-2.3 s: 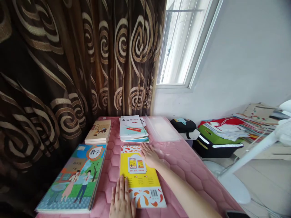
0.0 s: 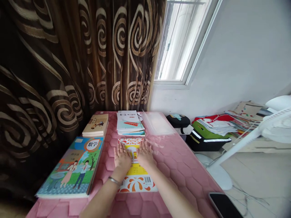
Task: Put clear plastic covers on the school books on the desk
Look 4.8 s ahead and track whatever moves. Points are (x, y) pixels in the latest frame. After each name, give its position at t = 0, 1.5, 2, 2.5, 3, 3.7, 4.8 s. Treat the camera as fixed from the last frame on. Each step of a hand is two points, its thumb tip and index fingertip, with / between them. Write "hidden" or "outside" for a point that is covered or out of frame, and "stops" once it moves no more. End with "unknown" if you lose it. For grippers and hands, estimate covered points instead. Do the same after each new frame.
yellow book with orange patterned borders: (135, 163) (133, 161) (132, 159) (141, 163) (141, 159) stops
left hand: (127, 153)/(124, 144) (125, 175)/(120, 173) (125, 160)/(126, 157) (161, 180)/(160, 170) (130, 161)/(129, 154) (142, 146)/(139, 139) (139, 147)/(135, 140)
right hand: (137, 149)/(140, 142) (134, 174)/(135, 164) (131, 147)/(128, 139) (149, 150)/(146, 149) (144, 148)/(143, 148) (147, 152)/(148, 143) (141, 140)/(143, 134)

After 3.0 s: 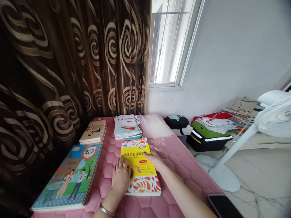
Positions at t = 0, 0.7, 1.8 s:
left hand: (127, 168)/(126, 160) (139, 151)/(136, 143) (137, 152)/(132, 145)
right hand: (141, 153)/(141, 152) (145, 157)/(146, 148) (138, 144)/(141, 139)

